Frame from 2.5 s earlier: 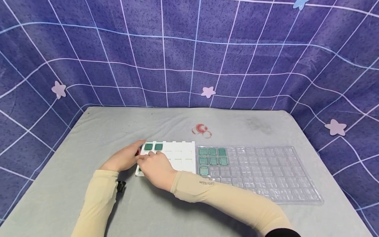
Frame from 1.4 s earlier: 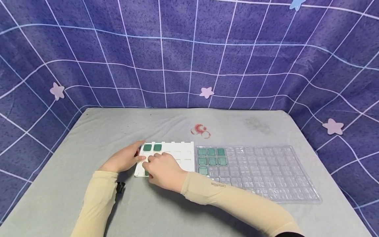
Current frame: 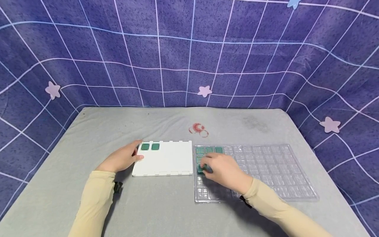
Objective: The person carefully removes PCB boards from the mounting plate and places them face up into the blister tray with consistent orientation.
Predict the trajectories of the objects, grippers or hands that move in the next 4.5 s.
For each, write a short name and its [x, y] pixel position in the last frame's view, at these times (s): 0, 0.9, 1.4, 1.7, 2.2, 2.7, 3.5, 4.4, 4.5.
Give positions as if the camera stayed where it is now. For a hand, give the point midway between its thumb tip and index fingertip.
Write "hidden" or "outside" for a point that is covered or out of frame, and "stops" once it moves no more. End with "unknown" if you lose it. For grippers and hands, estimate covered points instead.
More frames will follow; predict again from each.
right hand: [199, 170] [208, 173] [208, 172] [208, 172] [208, 173] [208, 172] [208, 171] [205, 169] [202, 166]

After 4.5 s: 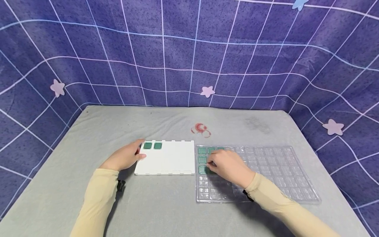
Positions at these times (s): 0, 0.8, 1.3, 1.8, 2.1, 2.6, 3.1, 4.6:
small green square PCB: [158, 145] [158, 145] [158, 145] [157, 146] [157, 146] [157, 146] [160, 146] [190, 159]
right hand: [204, 166] [169, 149] [155, 147] [154, 148] [154, 147] [155, 148] [158, 149] [187, 162]

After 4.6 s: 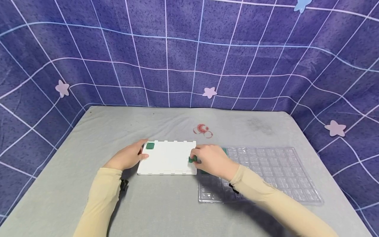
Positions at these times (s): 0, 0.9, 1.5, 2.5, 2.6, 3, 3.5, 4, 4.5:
small green square PCB: [192, 159] [222, 170] stops
right hand: [190, 162] [219, 172] stops

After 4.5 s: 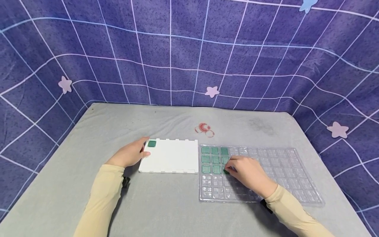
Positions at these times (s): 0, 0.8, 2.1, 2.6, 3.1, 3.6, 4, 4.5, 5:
small green square PCB: [152, 144] [152, 144] [150, 144] [150, 144] [151, 145] [153, 145] [157, 145] [162, 146] [173, 151]
right hand: [223, 170] [205, 160] [150, 145] [147, 147] [149, 146] [152, 147] [154, 147] [159, 148] [171, 153]

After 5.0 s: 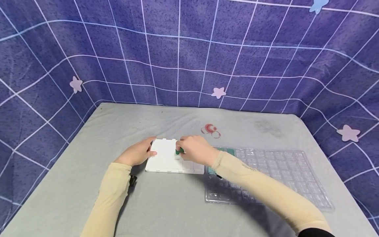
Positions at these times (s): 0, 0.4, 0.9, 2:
small green square PCB: [179, 151] [193, 160] [212, 173] [224, 184]
right hand: [177, 153] [190, 162] [206, 175] [221, 184]

